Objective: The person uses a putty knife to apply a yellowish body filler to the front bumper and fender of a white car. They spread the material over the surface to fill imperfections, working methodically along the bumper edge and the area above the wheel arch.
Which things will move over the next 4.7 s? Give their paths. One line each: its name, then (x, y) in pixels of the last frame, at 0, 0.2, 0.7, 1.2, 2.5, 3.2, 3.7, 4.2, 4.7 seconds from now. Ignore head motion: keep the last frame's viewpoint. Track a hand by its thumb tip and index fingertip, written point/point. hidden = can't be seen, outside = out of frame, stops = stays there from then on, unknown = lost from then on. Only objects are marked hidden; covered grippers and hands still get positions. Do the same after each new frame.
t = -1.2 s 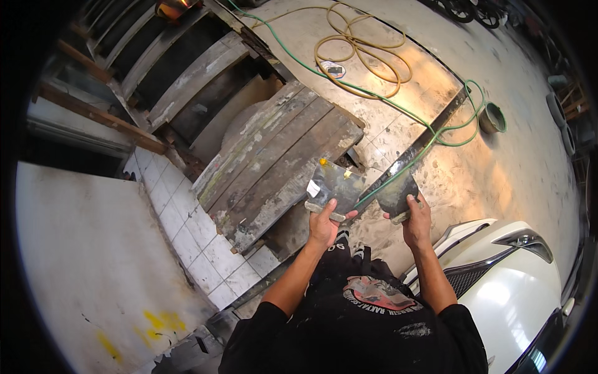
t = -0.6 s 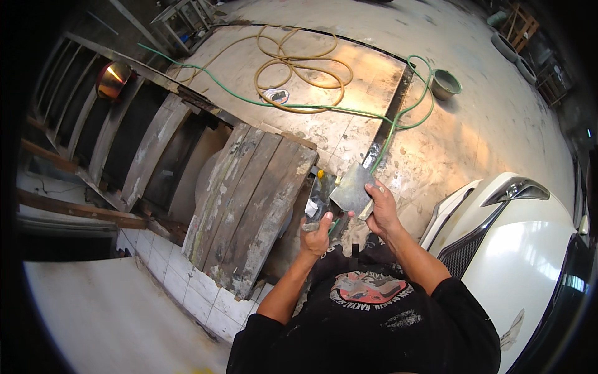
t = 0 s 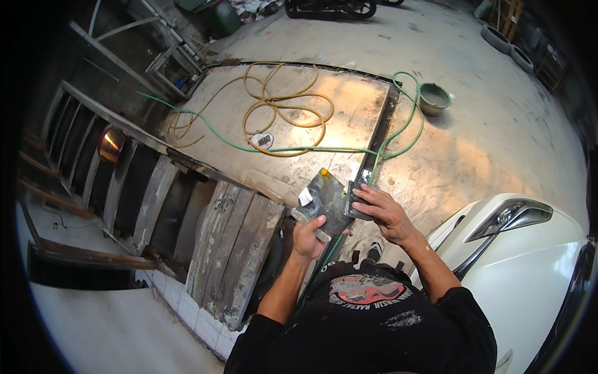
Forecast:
wide metal scraper with filler dabs: (323, 202) (369, 170) (426, 107) (477, 80) (536, 71) (535, 67) (536, 77) (528, 108) (498, 157)
small metal putty knife: (358, 200) (405, 169) (444, 131) (490, 100) (541, 80) (529, 73) (512, 90) (485, 118) (467, 172)
left hand: (324, 219)/(330, 199) (362, 184)/(370, 168) (426, 109)/(426, 105) (477, 79)/(476, 80) (534, 67)/(535, 73) (534, 63)/(535, 70) (534, 72)/(537, 82) (526, 102)/(528, 112) (498, 149)/(498, 161)
right hand: (370, 215)/(355, 204) (413, 184)/(407, 167) (450, 143)/(444, 125) (490, 108)/(490, 96) (540, 79)/(542, 79) (528, 71)/(530, 74) (511, 87)/(512, 92) (485, 115)/(482, 118) (465, 169)/(460, 171)

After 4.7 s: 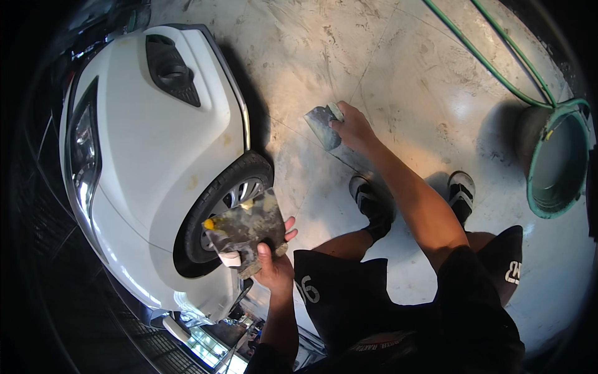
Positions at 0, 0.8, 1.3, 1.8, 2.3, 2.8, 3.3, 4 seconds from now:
wide metal scraper with filler dabs: (247, 230) (240, 238) (240, 247) (242, 247) (241, 251) (241, 255) (240, 257) (236, 218)
small metal putty knife: (324, 126) (250, 101) (252, 107) (254, 120) (254, 125) (259, 141) (256, 155) (307, 114)
left hand: (259, 247)/(252, 222) (252, 246)/(248, 234) (250, 254)/(249, 243) (247, 257)/(256, 242) (250, 260)/(250, 247) (249, 264)/(251, 253) (251, 266)/(252, 254) (247, 226)/(246, 210)
right hand: (333, 123)/(337, 110) (257, 93)/(254, 84) (256, 99)/(256, 97) (258, 111)/(257, 106) (261, 117)/(258, 109) (263, 132)/(263, 122) (260, 147)/(257, 139) (314, 112)/(319, 106)

